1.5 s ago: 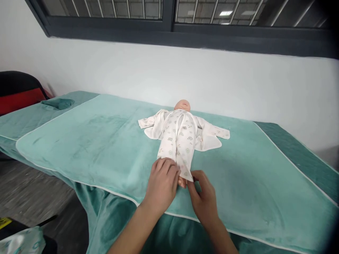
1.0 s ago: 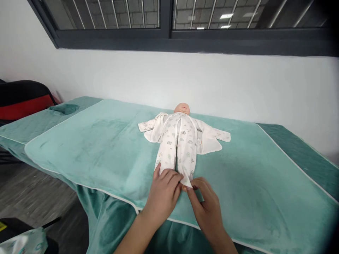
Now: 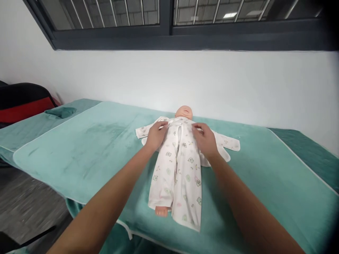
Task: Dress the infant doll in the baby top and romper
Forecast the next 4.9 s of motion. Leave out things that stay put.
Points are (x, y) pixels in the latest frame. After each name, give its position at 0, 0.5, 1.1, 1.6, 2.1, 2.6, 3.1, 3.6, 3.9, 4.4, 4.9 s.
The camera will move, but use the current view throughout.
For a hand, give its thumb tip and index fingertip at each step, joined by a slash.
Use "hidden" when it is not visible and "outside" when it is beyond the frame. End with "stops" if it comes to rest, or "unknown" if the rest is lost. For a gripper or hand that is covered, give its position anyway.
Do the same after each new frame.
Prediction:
white printed baby pants: (178, 166) (178, 161) (177, 165) (179, 166) (176, 163) (180, 165) (176, 174) stops
white printed long-sleeved baby top: (185, 134) (185, 134) (185, 134) (183, 137) (183, 134) (185, 136) (184, 137) (185, 137) (185, 138) (182, 140) (182, 142)
left hand: (167, 126)/(170, 125) (174, 122)/(172, 123) (164, 132)/(167, 129) (166, 158)/(168, 151) (169, 161)/(164, 139) (172, 161)/(166, 138) (162, 160)/(161, 162) (161, 161)/(162, 164) (156, 158)/(160, 161) (152, 158)/(158, 159) (150, 155)/(153, 153)
right hand: (194, 129)/(193, 127) (191, 121)/(192, 124) (194, 122)/(193, 122) (195, 158)/(193, 152) (188, 160)/(184, 153) (189, 165)/(186, 158) (189, 163)/(185, 156) (210, 161)/(206, 159) (219, 154)/(224, 156) (183, 158)/(179, 156) (199, 168)/(199, 171)

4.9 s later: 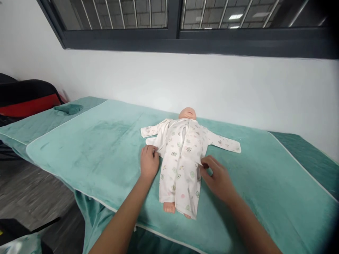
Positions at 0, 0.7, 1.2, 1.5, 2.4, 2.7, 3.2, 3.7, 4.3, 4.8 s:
left hand: (154, 153)/(158, 151) (152, 141)/(147, 137) (175, 131)/(176, 132) (183, 147)/(190, 144) (178, 153)/(184, 147) (180, 140)/(184, 137) (180, 147)/(187, 144) (180, 153)/(186, 151) (152, 136)/(151, 126) (140, 133)/(143, 125)
right hand: (201, 165)/(201, 168) (182, 128)/(187, 120) (182, 128)/(179, 117) (181, 126)/(176, 123) (189, 127)/(185, 126) (188, 122)/(184, 120) (196, 119)/(188, 118) (193, 121)/(189, 122) (191, 123)/(194, 125) (193, 119)/(192, 121)

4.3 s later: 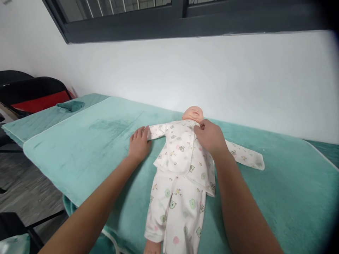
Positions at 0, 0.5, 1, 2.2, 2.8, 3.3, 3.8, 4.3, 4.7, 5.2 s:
left hand: (149, 140)/(148, 128) (136, 136)/(139, 126) (190, 119)/(193, 122) (191, 122)/(191, 121) (188, 123)/(192, 123) (184, 122)/(194, 122) (183, 123)/(192, 122) (188, 128)/(189, 132) (189, 129)/(190, 132) (191, 129)/(189, 134)
right hand: (196, 128)/(200, 131) (198, 122)/(197, 125) (197, 120)/(195, 121) (191, 125)/(192, 123) (195, 127)/(194, 122) (202, 126)/(194, 126) (198, 127)/(192, 125) (190, 132)/(194, 138) (193, 131)/(194, 134) (189, 133)/(192, 133)

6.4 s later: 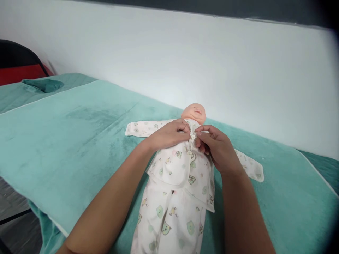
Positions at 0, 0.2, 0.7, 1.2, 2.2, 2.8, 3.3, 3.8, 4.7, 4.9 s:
left hand: (190, 136)/(187, 142) (190, 138)/(188, 140) (193, 145)/(189, 147) (191, 157)/(193, 156) (191, 154)/(188, 154) (192, 156)/(189, 154) (192, 156)/(188, 154) (191, 156)/(187, 154) (189, 159)/(186, 156) (186, 159)/(186, 156)
right hand: (197, 133)/(196, 133) (197, 134)/(199, 134) (192, 150)/(205, 162) (194, 155)/(200, 162) (193, 153)/(198, 160) (193, 154)/(197, 161) (193, 154)/(197, 160) (193, 153)/(197, 156) (192, 152)/(193, 153) (191, 151)/(193, 153)

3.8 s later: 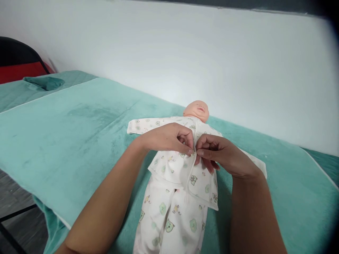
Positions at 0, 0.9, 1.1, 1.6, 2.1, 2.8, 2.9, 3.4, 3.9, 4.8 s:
left hand: (195, 154)/(190, 152) (192, 157)/(189, 154) (189, 156)/(189, 153) (186, 156)/(189, 152) (189, 155)/(189, 149) (192, 153)/(194, 153) (192, 152)/(194, 152) (193, 152)/(193, 152) (192, 154)/(194, 153) (193, 156)/(194, 154)
right hand: (196, 151)/(200, 154) (195, 149)/(196, 151) (194, 149)/(195, 151) (194, 148)/(193, 150) (195, 147)/(195, 150) stops

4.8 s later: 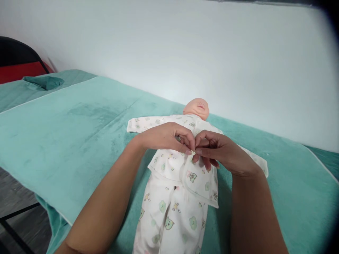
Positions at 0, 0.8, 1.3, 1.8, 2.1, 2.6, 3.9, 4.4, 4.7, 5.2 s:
left hand: (192, 154)/(193, 152) (192, 154)/(192, 152) (193, 155)/(192, 151) (193, 154)/(193, 152) (192, 154)/(192, 152) (193, 154)/(192, 151) (194, 148)/(192, 148) (194, 138)/(191, 137) stops

